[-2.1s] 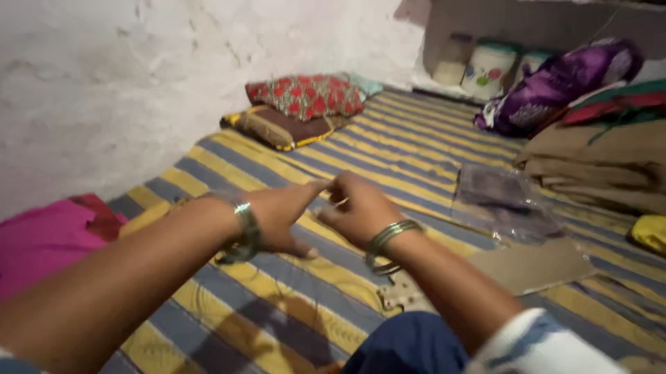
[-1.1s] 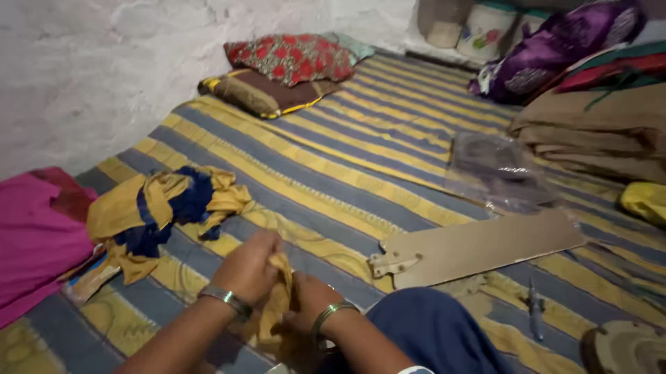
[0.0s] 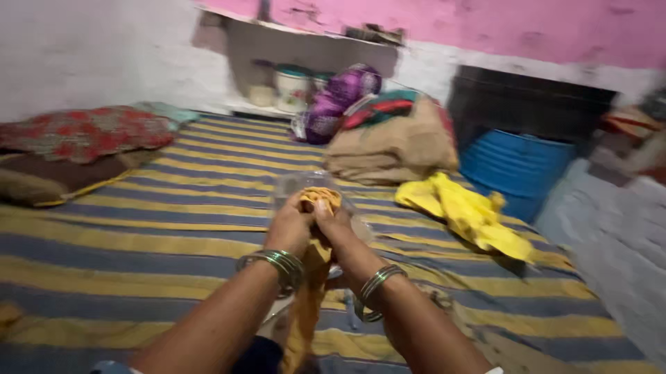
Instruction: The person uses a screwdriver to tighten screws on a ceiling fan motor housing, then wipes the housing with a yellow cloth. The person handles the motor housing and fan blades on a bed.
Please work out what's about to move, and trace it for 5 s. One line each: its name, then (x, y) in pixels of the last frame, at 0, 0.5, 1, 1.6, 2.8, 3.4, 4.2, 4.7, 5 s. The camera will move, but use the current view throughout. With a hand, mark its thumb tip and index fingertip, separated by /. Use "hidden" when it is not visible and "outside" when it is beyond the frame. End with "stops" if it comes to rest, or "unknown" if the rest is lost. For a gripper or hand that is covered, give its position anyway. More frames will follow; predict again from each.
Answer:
orange-yellow wiping cloth: (317, 213) (439, 240) (500, 306) (466, 305) (451, 289) (454, 289) (461, 294) (467, 297) (466, 298)
round beige ceiling fan motor housing: (437, 310) (437, 310) (444, 311) (429, 310) (419, 317) (420, 315) (421, 314) stops
left hand: (310, 210)/(313, 196) (421, 245)/(414, 234) (433, 303)/(423, 281) (448, 306)/(446, 301) (433, 320)/(430, 300) (435, 313)/(428, 294) (435, 312)/(429, 292) (435, 306)/(431, 288) (435, 305)/(433, 289)
right hand: (321, 208)/(320, 202) (443, 219)/(434, 222) (506, 311)/(500, 296) (474, 327)/(463, 303) (453, 306)/(445, 294) (463, 310)/(448, 293) (474, 319)/(456, 293) (478, 328)/(459, 300) (471, 320)/(461, 306)

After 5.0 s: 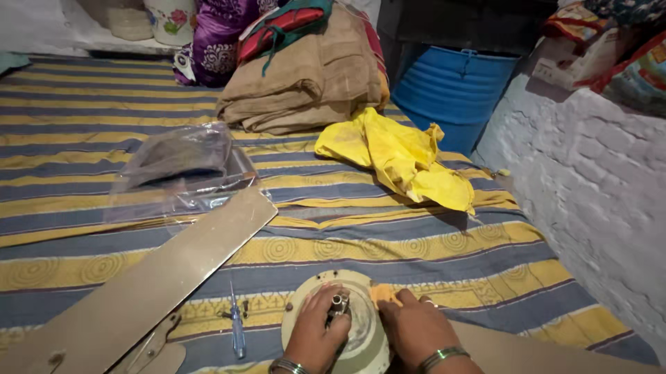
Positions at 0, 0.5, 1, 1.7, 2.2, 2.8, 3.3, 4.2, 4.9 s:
orange-yellow wiping cloth: (384, 294) (352, 279) (357, 286) (350, 276) (367, 272) (393, 291) (392, 290) (406, 278) (385, 287)
round beige ceiling fan motor housing: (338, 322) (333, 321) (334, 322) (328, 315) (340, 311) (346, 320) (354, 326) (373, 330) (359, 326)
left hand: (342, 316)/(341, 290) (343, 315)/(342, 287) (345, 313)/(344, 285) (344, 296)/(343, 284) (326, 270)/(321, 266) (343, 304)/(323, 300) (333, 339)/(322, 302) (347, 338)/(349, 317) (334, 319)/(337, 296)
right hand: (389, 325)/(380, 305) (357, 306)/(347, 279) (366, 322)/(357, 297) (360, 309)/(354, 283) (370, 296)/(368, 273) (404, 284)/(396, 290) (414, 276)/(403, 281) (422, 269)/(419, 260) (391, 288)/(385, 284)

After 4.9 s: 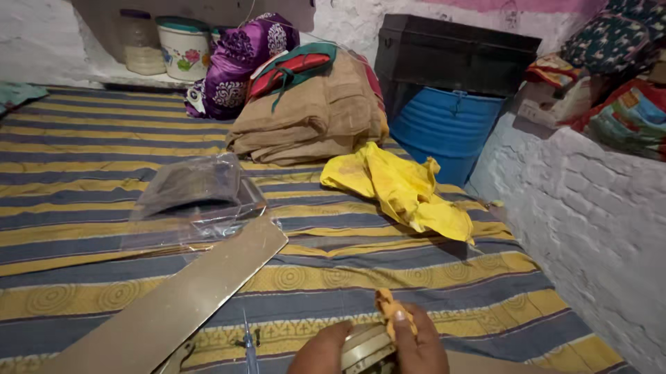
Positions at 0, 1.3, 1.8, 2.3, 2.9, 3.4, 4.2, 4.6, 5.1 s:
orange-yellow wiping cloth: (393, 312) (364, 294) (379, 345) (390, 347) (362, 318) (363, 321) (370, 358) (378, 323) (370, 366)
round beige ceiling fan motor housing: (368, 351) (338, 341) (372, 367) (374, 371) (341, 365) (352, 352) (342, 349) (318, 366) (330, 346)
left hand: (344, 343)/(346, 321) (334, 369)/(325, 318) outside/(345, 346) (354, 366)/(354, 343) (341, 351)/(345, 329) (358, 365)/(343, 313) (344, 355)/(333, 308) (332, 325)/(325, 313) (317, 334)/(305, 312)
right hand: (400, 312)/(392, 309) (360, 297)/(356, 294) (396, 332)/(385, 329) (405, 351)/(392, 343) (353, 327)/(357, 315) (379, 312)/(371, 313) (372, 305)/(362, 308) (326, 308)/(337, 293) (380, 316)/(362, 320)

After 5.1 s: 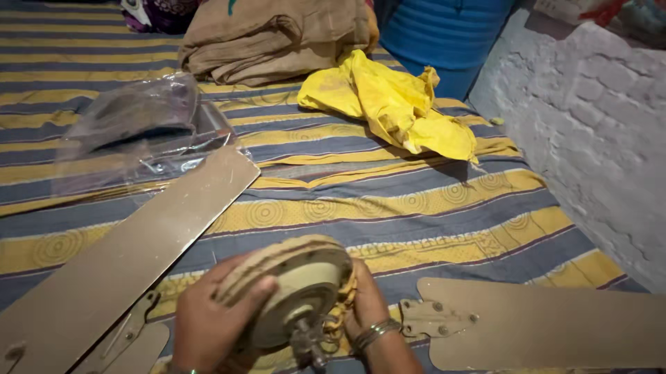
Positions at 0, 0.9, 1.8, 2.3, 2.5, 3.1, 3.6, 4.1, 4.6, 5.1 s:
orange-yellow wiping cloth: (340, 306) (385, 269) (401, 275) (373, 274) (404, 287) (361, 290) (389, 263) (391, 300) (380, 250) (372, 277)
round beige ceiling fan motor housing: (288, 294) hidden (287, 302) (324, 286) (317, 289) (317, 288) (300, 284) (301, 292) (332, 288) (315, 298)
left hand: (269, 283)/(258, 258) (272, 236)/(279, 264) (280, 233)/(284, 250) (283, 226)/(295, 245) (286, 228)/(289, 246) (273, 228)/(282, 248) (276, 221)/(278, 242) (250, 235)/(255, 251) (277, 261)/(289, 261) (290, 230)/(302, 251)
right hand: (351, 255)/(332, 260) (288, 238)/(301, 228) (304, 244)/(303, 238) (372, 230)/(356, 238) (334, 230)/(327, 234) (372, 247)/(359, 250) (313, 228)/(317, 224) (368, 271)/(357, 272) (405, 231)/(393, 245) (339, 238)/(336, 243)

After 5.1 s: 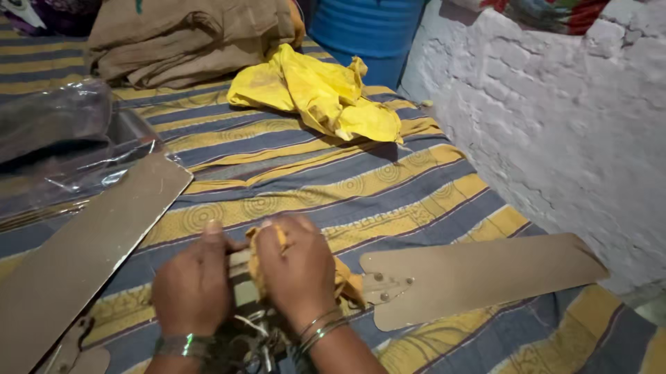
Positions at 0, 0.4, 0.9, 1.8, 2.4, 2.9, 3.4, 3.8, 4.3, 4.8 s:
orange-yellow wiping cloth: (302, 262) (323, 260) (354, 289) (279, 271) (298, 262) (315, 286) (289, 274) (324, 291) (320, 272) (323, 267)
round beige ceiling fan motor housing: (250, 291) (274, 285) (253, 289) (248, 283) (235, 294) (258, 279) (234, 285) (251, 277) (256, 283) (256, 281)
left hand: (213, 227)/(235, 246) (227, 222)/(245, 247) (220, 223)/(233, 248) (209, 219)/(221, 245) (205, 223)/(216, 246) (196, 226)/(210, 245) (210, 240)/(207, 246) (204, 248)/(206, 240) (200, 250)/(212, 250) (213, 212)/(234, 257)
right hand: (263, 228)/(264, 234) (324, 234)/(311, 247) (273, 230)/(274, 232) (288, 234)/(293, 238) (230, 255)/(259, 227) (308, 242)/(298, 241) (230, 252)/(257, 229) (318, 255)/(306, 251) (342, 235)/(326, 255) (231, 233)/(236, 229)

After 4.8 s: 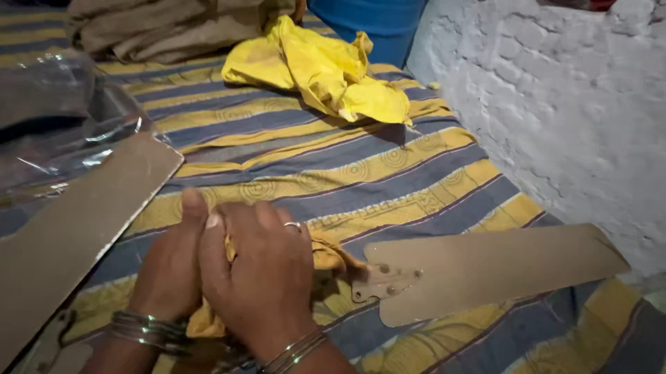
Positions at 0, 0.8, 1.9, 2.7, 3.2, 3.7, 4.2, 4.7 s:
orange-yellow wiping cloth: (317, 260) (297, 254) (262, 212) (251, 212) (289, 272) (262, 249) (280, 273) (249, 259)
round beige ceiling fan motor housing: (244, 273) (243, 269) (213, 258) (205, 271) (242, 261) (235, 268) (235, 263) (211, 273)
left hand: (193, 197)/(220, 246) (188, 187)/(226, 231) (183, 178)/(209, 217) (177, 179)/(206, 217) (172, 180)/(194, 218) (243, 203)/(234, 225) (185, 200)/(199, 219) (194, 253)/(222, 229)
right hand: (210, 221)/(218, 217) (288, 242)/(292, 214) (220, 232)/(237, 191) (210, 231)/(229, 201) (318, 230)/(296, 230) (267, 213)/(276, 208) (310, 220)/(298, 223) (254, 208)/(255, 195)

